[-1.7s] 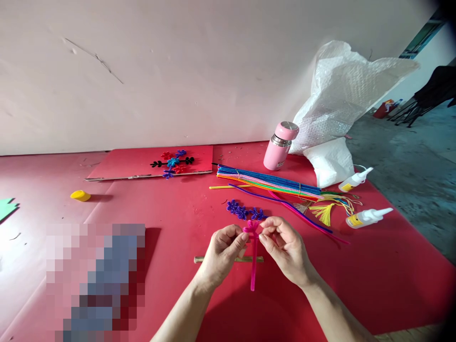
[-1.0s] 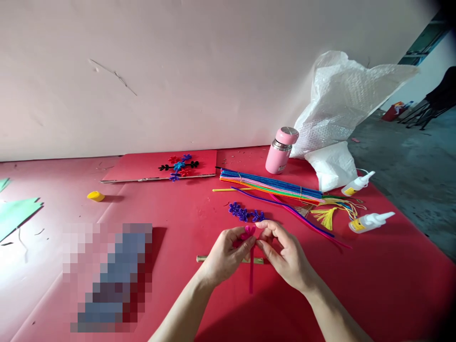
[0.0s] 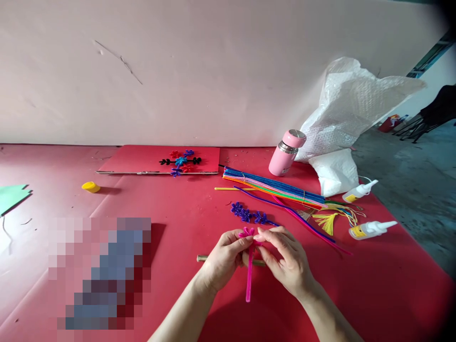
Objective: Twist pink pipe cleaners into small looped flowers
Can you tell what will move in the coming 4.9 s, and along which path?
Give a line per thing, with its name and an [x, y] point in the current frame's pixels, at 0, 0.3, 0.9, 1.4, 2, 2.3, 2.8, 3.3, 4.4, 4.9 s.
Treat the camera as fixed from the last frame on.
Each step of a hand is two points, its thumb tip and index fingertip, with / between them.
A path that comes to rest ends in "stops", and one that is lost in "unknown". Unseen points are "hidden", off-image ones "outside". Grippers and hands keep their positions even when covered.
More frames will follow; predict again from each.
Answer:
pink pipe cleaner flower: [249, 236] [249, 237] [251, 237] [251, 237] [249, 235] [249, 234] [251, 237] [256, 243] [264, 257] [270, 276]
left hand: [253, 236]/[255, 246] [252, 237]/[254, 247] [254, 240]/[254, 254] [254, 239]/[254, 253] [254, 236]/[255, 244] [254, 235]/[256, 241] [255, 237]/[256, 250] [264, 246]/[261, 261] [270, 264]/[265, 282] [284, 289]/[285, 308]
right hand: [262, 246]/[257, 230] [264, 248]/[259, 231] [266, 243]/[267, 227] [265, 241]/[266, 227] [258, 243]/[262, 223] [258, 243]/[260, 224] [265, 248]/[258, 231] [271, 255]/[256, 244] [282, 276]/[266, 260] [282, 283]/[261, 248]

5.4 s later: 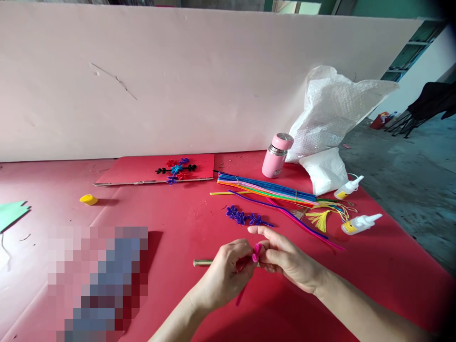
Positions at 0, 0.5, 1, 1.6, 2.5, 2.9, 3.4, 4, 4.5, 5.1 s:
pink pipe cleaner flower: [256, 255] [247, 238] [247, 244] [250, 244] [244, 238] [244, 238] [245, 240] [249, 233] stops
left hand: [259, 261]/[256, 272] [251, 243]/[249, 247] [255, 251]/[248, 258] [252, 253]/[247, 260] [249, 243]/[247, 247] [247, 240]/[246, 248] [247, 241]/[246, 248] [250, 245]/[254, 255] [239, 244]/[243, 236] [253, 247]/[253, 263]
right hand: [258, 252]/[250, 231] [252, 236]/[252, 217] [251, 244]/[250, 227] [254, 247]/[253, 227] [254, 237]/[259, 214] [254, 240]/[258, 215] [254, 244]/[255, 218] [258, 234]/[260, 214] [253, 243]/[254, 218] [255, 236]/[256, 215]

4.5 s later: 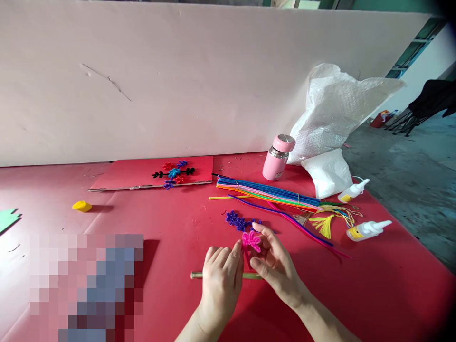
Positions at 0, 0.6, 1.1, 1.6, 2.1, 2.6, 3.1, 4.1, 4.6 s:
pink pipe cleaner flower: [251, 241] [252, 244] [257, 245] [256, 244] [257, 248] [257, 246] [257, 245] [251, 258] [250, 255]
left hand: [239, 255]/[244, 246] [254, 258]/[255, 277] [252, 262]/[255, 266] [251, 260]/[253, 264] [250, 258]/[246, 273] [251, 254]/[252, 269] [255, 259]/[254, 269] [254, 259]/[252, 271] [257, 264]/[256, 281]
right hand: [254, 256]/[255, 227] [257, 246]/[258, 223] [260, 239]/[260, 225] [255, 240]/[257, 229] [257, 247]/[257, 229] [261, 246]/[258, 225] [260, 251]/[257, 227] [255, 254]/[252, 231] [254, 251]/[254, 229]

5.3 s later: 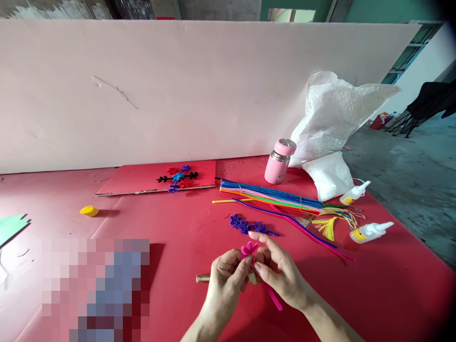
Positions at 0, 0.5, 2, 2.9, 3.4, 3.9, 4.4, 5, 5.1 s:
pink pipe cleaner flower: [250, 252] [254, 254] [254, 267] [261, 263] [255, 248] [250, 247] [246, 244] stops
left hand: [254, 257]/[255, 272] [255, 256]/[258, 268] [256, 268]/[261, 283] [261, 271]/[263, 283] [261, 252]/[267, 264] [249, 247]/[258, 264] [251, 248]/[248, 258] [250, 247]/[251, 256] [251, 247]/[251, 254]
right hand: [256, 262]/[251, 237] [258, 265]/[251, 235] [263, 258]/[258, 230] [266, 279]/[257, 249] [272, 266]/[261, 234] [262, 263]/[251, 231] [259, 256]/[247, 228] [256, 242]/[255, 224] [256, 244]/[255, 224]

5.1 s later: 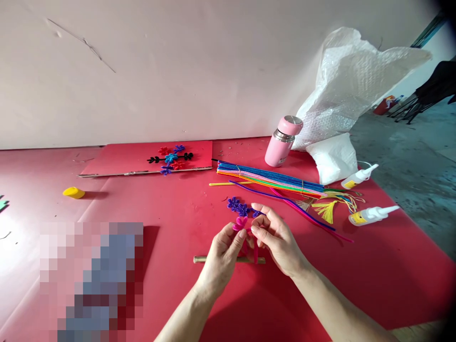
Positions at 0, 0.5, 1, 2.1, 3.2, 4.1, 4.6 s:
pink pipe cleaner flower: [242, 225] [241, 226] [241, 225] [245, 227] [245, 228] [252, 228] [251, 228]
left hand: [249, 230]/[249, 237] [246, 232]/[247, 239] [247, 231]/[245, 240] [248, 233]/[245, 247] [249, 235]/[252, 245] [247, 232]/[245, 248] [244, 231]/[245, 246]
right hand: [254, 227]/[254, 207] [254, 229]/[253, 211] [254, 229]/[251, 215] [256, 232]/[260, 223] [253, 240]/[254, 232] [261, 232]/[258, 217] [260, 232]/[257, 220]

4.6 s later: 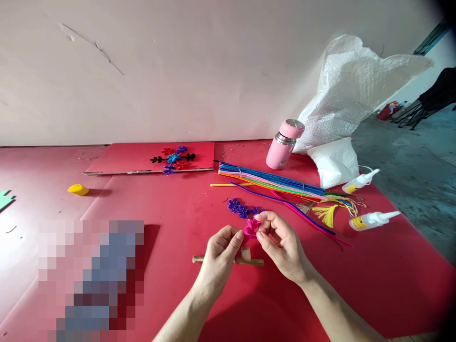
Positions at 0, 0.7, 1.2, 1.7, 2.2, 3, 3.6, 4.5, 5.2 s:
pink pipe cleaner flower: [251, 229] [249, 231] [252, 232] [249, 239] [244, 232] [244, 231] [245, 231] [243, 235] [257, 240]
left hand: [244, 233]/[244, 247] [251, 238]/[252, 255] [250, 236]/[253, 255] [244, 234]/[249, 253] [248, 233]/[249, 246] [249, 235]/[257, 242] [249, 235]/[255, 246] [245, 235]/[243, 257] [253, 250]/[247, 271]
right hand: [259, 234]/[257, 221] [258, 239]/[253, 219] [261, 240]/[257, 216] [260, 243]/[254, 221] [262, 236]/[256, 216] [256, 237]/[255, 219] [256, 235]/[260, 220] [254, 244]/[244, 232] [260, 255]/[251, 214]

